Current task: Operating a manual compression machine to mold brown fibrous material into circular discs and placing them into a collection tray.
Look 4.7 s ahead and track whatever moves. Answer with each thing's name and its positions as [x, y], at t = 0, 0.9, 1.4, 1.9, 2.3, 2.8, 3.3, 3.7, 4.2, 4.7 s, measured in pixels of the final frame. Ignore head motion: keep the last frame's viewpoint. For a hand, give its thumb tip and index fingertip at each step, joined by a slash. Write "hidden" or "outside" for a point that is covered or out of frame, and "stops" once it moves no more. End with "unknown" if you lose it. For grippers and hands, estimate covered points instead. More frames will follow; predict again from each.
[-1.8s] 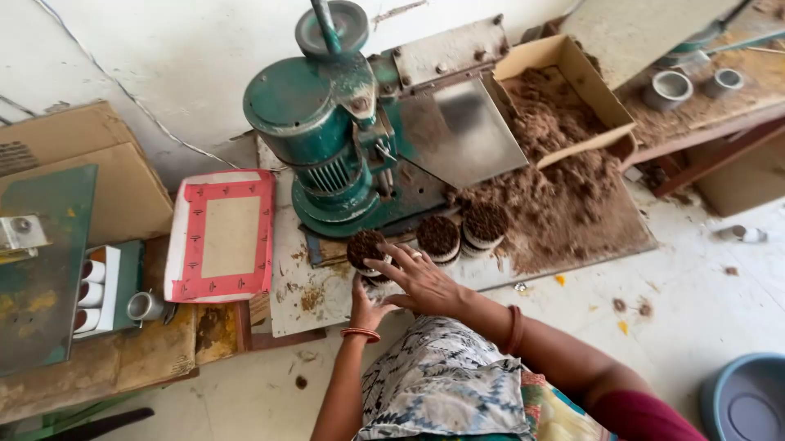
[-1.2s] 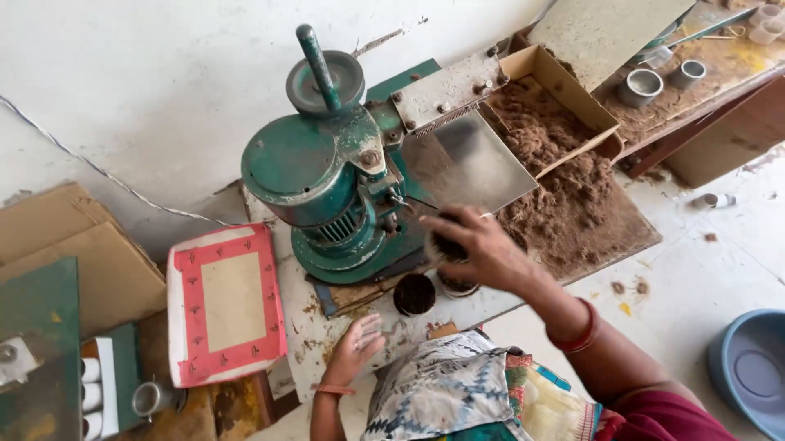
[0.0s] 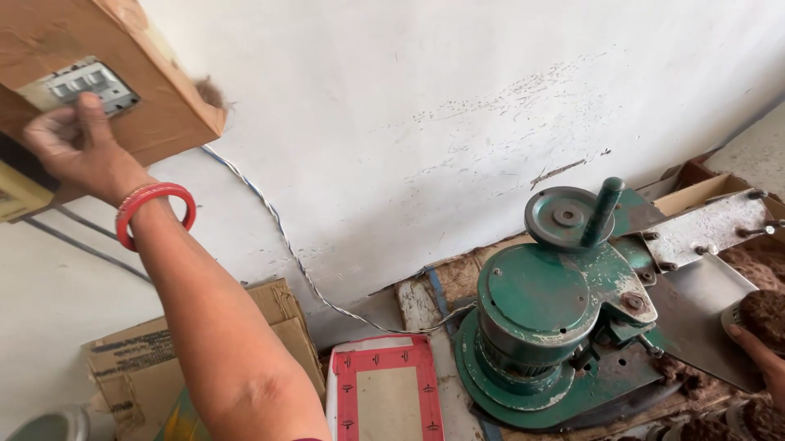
round banded bundle of brown fibre: [763, 318] [754, 287] [658, 268] [635, 246] [625, 243] [615, 241] [614, 240] [641, 257] [615, 248] [608, 242]
left hand: [91, 101]/[75, 119] [587, 222]/[517, 176] [545, 196]/[505, 179] [531, 198]/[501, 180] [530, 201]/[501, 182] [538, 201]/[505, 184] stops
right hand: [731, 329]/[737, 332] [708, 300]/outside [687, 301]/[662, 245] [664, 280]/[636, 225] [651, 274]/[630, 221] [637, 265]/[618, 217] [639, 260]/[616, 217] [683, 289]/[638, 233] [637, 271]/[616, 224] [625, 255]/[602, 227]

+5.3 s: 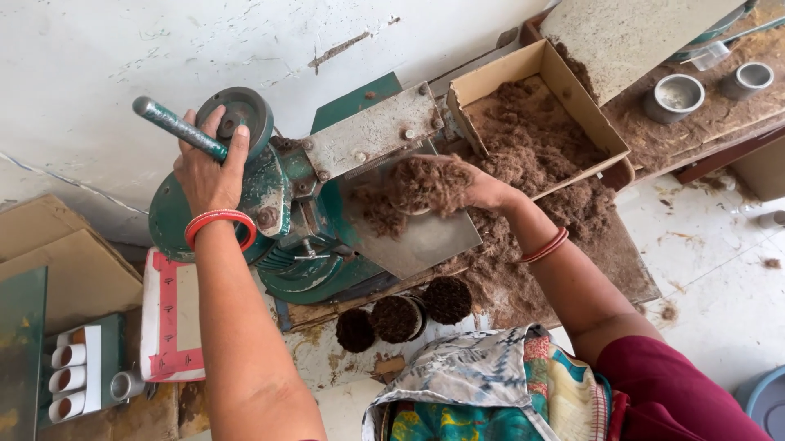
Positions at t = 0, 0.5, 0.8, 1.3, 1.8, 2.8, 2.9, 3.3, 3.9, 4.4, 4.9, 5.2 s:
round banded bundle of brown fibre: [418, 185] [411, 175] [406, 171] [414, 179] [416, 182] [413, 184] [419, 193] [415, 183] [410, 168] [418, 186] [412, 175] [412, 172]
right hand: [433, 213]/[416, 157] [414, 199]/[427, 149] [406, 187]/[418, 145] [416, 199]/[413, 163] [411, 207]/[425, 152] [415, 211]/[408, 164] [428, 220]/[426, 167] [412, 209]/[418, 160] [399, 183]/[401, 153] [433, 211]/[421, 161] [412, 203]/[413, 162] [405, 192]/[407, 157]

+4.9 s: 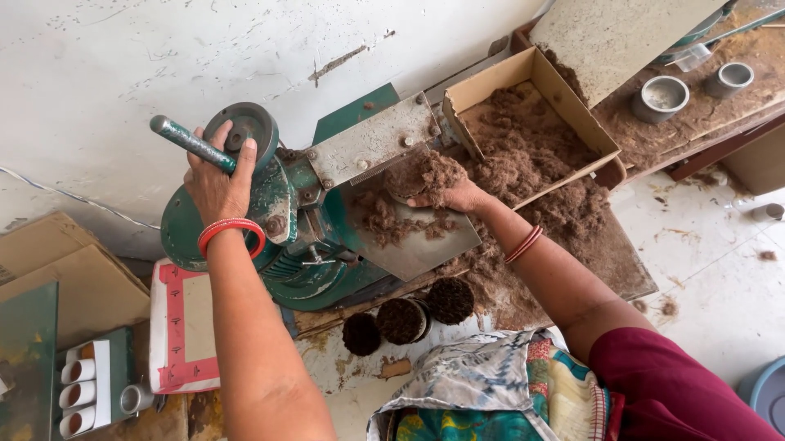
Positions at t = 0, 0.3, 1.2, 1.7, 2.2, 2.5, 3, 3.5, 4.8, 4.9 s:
right hand: [409, 205]/[409, 165] [402, 194]/[403, 160] [422, 213]/[423, 162] [406, 192]/[398, 160] [408, 191]/[400, 155] [427, 214]/[421, 163] [409, 200]/[409, 156] [400, 177]/[395, 160] stops

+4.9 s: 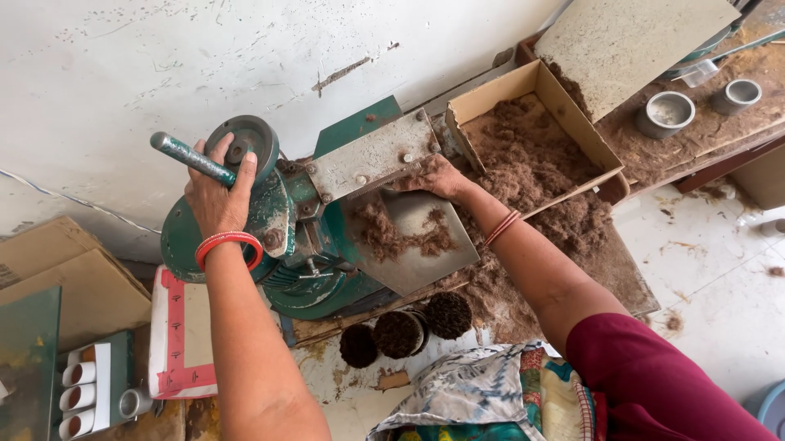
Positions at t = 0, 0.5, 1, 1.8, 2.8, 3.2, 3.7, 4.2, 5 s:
round banded bundle of brown fibre: [402, 183] [419, 204] [414, 198] [401, 181] [402, 186] [402, 180] [411, 200] [403, 187] [413, 204]
right hand: [406, 190]/[400, 173] [475, 200]/[460, 172] [418, 233]/[425, 175] [403, 203]/[425, 156] [406, 206]/[425, 158] [403, 182]/[412, 149] [420, 235]/[419, 175] [404, 205]/[419, 160] [423, 236]/[419, 177]

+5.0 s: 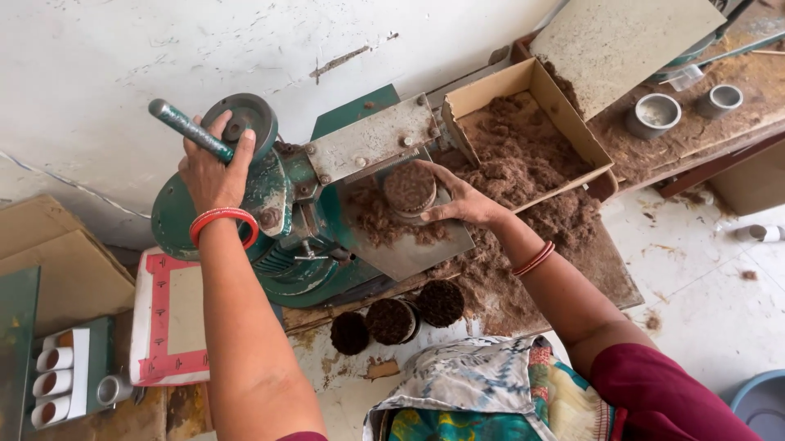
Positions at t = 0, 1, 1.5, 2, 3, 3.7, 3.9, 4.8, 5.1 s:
round banded bundle of brown fibre: [410, 190] [397, 169] [410, 187] [400, 173] [409, 184] [396, 171] stops
right hand: [420, 220]/[418, 163] [400, 171]/[411, 139] [419, 221]/[422, 164] [405, 193]/[422, 148] [415, 214]/[424, 159] [397, 171]/[408, 139] [404, 187]/[415, 148] [402, 191]/[405, 153] [399, 174]/[401, 143]

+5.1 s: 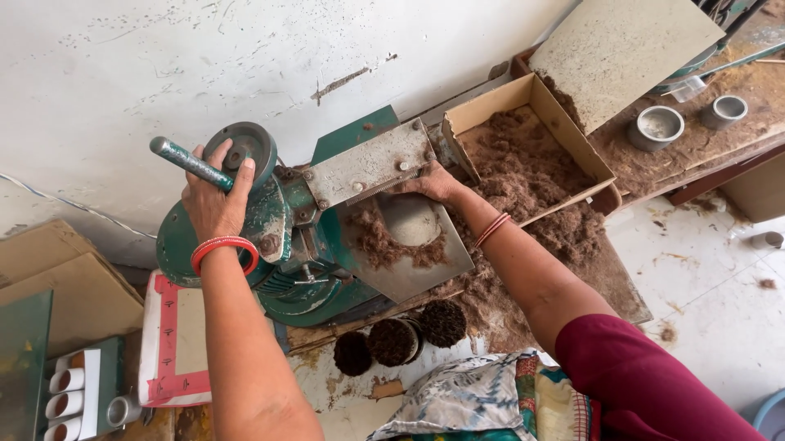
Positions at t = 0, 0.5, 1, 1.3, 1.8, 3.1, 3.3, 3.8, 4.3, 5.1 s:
round banded bundle of brown fibre: [395, 187] [408, 206] [400, 192] [397, 187] [407, 214] [405, 210] [407, 204] [396, 189] [404, 204] [397, 187]
right hand: [397, 191]/[399, 159] [423, 239]/[417, 182] [402, 214]/[406, 169] [397, 189]/[411, 154] [423, 244]/[417, 186] [421, 236]/[416, 182] [413, 236]/[413, 180] [397, 203]/[405, 169] [414, 228]/[415, 176] [395, 201]/[401, 169]

